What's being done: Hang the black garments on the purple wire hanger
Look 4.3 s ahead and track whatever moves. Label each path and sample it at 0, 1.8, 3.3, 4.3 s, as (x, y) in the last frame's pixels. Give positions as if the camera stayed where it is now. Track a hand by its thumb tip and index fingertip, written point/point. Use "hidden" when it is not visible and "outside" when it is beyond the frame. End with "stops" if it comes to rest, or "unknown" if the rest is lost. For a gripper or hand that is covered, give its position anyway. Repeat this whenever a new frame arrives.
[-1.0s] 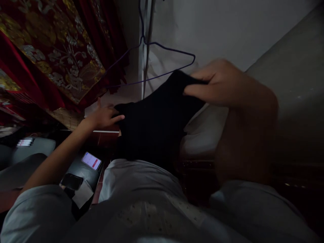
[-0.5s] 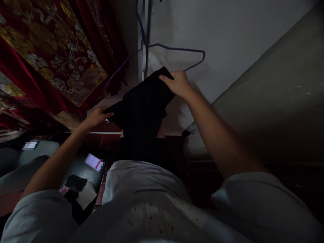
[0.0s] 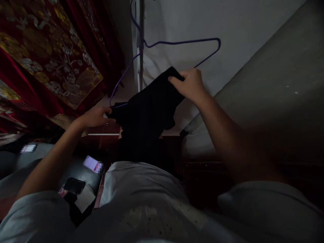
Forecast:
black garment: (147, 111) (148, 97) (137, 87) (136, 97)
purple wire hanger: (154, 59) (135, 57) (163, 51) (144, 55)
left hand: (116, 120)/(111, 118) (110, 67)/(110, 73) (92, 94)/(107, 99) (134, 130)/(131, 124)
right hand: (169, 79)/(181, 84) (200, 66)/(174, 75) (165, 88)/(186, 52) (144, 118)/(145, 119)

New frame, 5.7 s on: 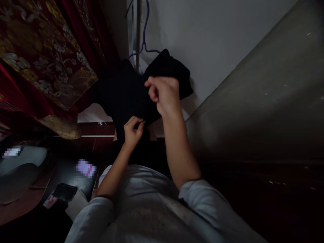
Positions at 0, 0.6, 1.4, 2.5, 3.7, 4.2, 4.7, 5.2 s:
black garment: (136, 98) (137, 99) (138, 100) (142, 104) (160, 139) (169, 131) (176, 124) (135, 126)
left hand: (142, 122)/(143, 124) (140, 93)/(137, 83) (141, 78)/(138, 80) (112, 114)/(115, 121) (147, 135)/(141, 138) (143, 158)/(144, 155) (129, 143)/(128, 145) (101, 125)/(101, 128)
right hand: (146, 74)/(145, 89) (144, 83)/(143, 88) (140, 74)/(142, 81) (147, 115)/(149, 121) (195, 111)/(184, 116) (225, 90)/(214, 84) (224, 59)/(232, 59) (150, 86)/(153, 91)

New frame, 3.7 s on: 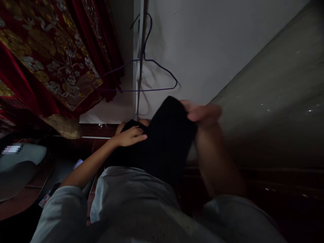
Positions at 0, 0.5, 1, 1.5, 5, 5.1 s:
black garment: (159, 142) (168, 134) (176, 128) (136, 128) (127, 110) (128, 110)
purple wire hanger: (142, 71) (142, 71) (142, 71) (142, 71) (103, 89) (106, 88)
left hand: (148, 137)/(141, 140) (142, 160)/(143, 157) (129, 144)/(128, 146) (104, 126)/(103, 129) (98, 77)/(94, 73) (96, 72)/(91, 66)
right hand: (192, 116)/(183, 120) (219, 98)/(211, 93) (220, 71)/(229, 72) (152, 91)/(155, 96) (161, 86)/(156, 99) (164, 80)/(158, 93)

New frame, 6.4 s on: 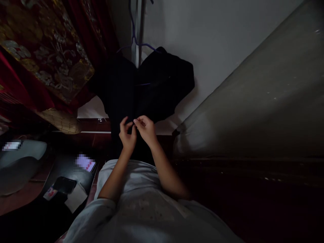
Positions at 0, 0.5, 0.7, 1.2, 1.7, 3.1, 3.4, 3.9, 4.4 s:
black garment: (139, 91) (137, 93) (129, 93) (134, 95) (140, 94) (148, 121) (141, 118) (151, 117) (142, 117)
left hand: (135, 125)/(128, 118) (143, 127)/(143, 128) (147, 121)/(148, 121) (127, 51)/(121, 54) (108, 113)/(113, 118) (113, 130)/(104, 128) (116, 127)/(115, 129) (135, 120)/(132, 122) (110, 118)/(108, 119)
right hand: (134, 120)/(136, 122) (143, 78)/(144, 90) (150, 47)/(145, 65) (135, 77)/(139, 84) (156, 111)/(157, 116) (170, 74)/(174, 75) (147, 76)/(149, 81) (158, 79)/(168, 85) (160, 78)/(169, 82)

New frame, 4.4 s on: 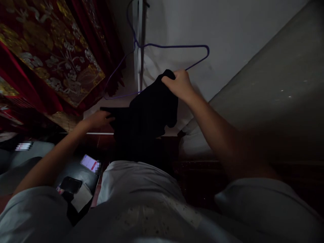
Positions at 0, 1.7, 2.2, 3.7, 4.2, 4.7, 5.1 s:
black garment: (146, 118) (155, 95) (139, 115) (131, 92) (131, 102) (131, 105) (139, 104)
purple wire hanger: (147, 62) (137, 52) (107, 60) (138, 41) (144, 62) stops
left hand: (114, 119)/(113, 120) (115, 60)/(112, 60) (113, 66)/(117, 57) (114, 121)/(114, 117) (115, 137)/(113, 134) (119, 135)/(111, 131) (139, 133)/(138, 132)
right hand: (163, 80)/(172, 83) (223, 33)/(184, 58) (160, 95)/(153, 108) (162, 74)/(172, 35) (176, 107)/(185, 101) (140, 123)/(141, 131) (137, 128)/(142, 137)

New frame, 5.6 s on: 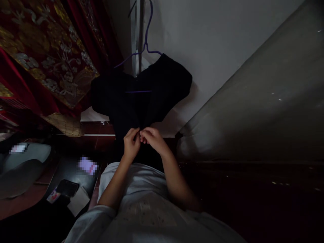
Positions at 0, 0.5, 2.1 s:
black garment: (138, 105) (134, 104) (149, 113)
left hand: (139, 134)/(143, 131) (139, 134)/(141, 134) (116, 112)/(119, 114)
right hand: (139, 132)/(141, 136) (146, 85)/(145, 91) (156, 115)/(156, 121)

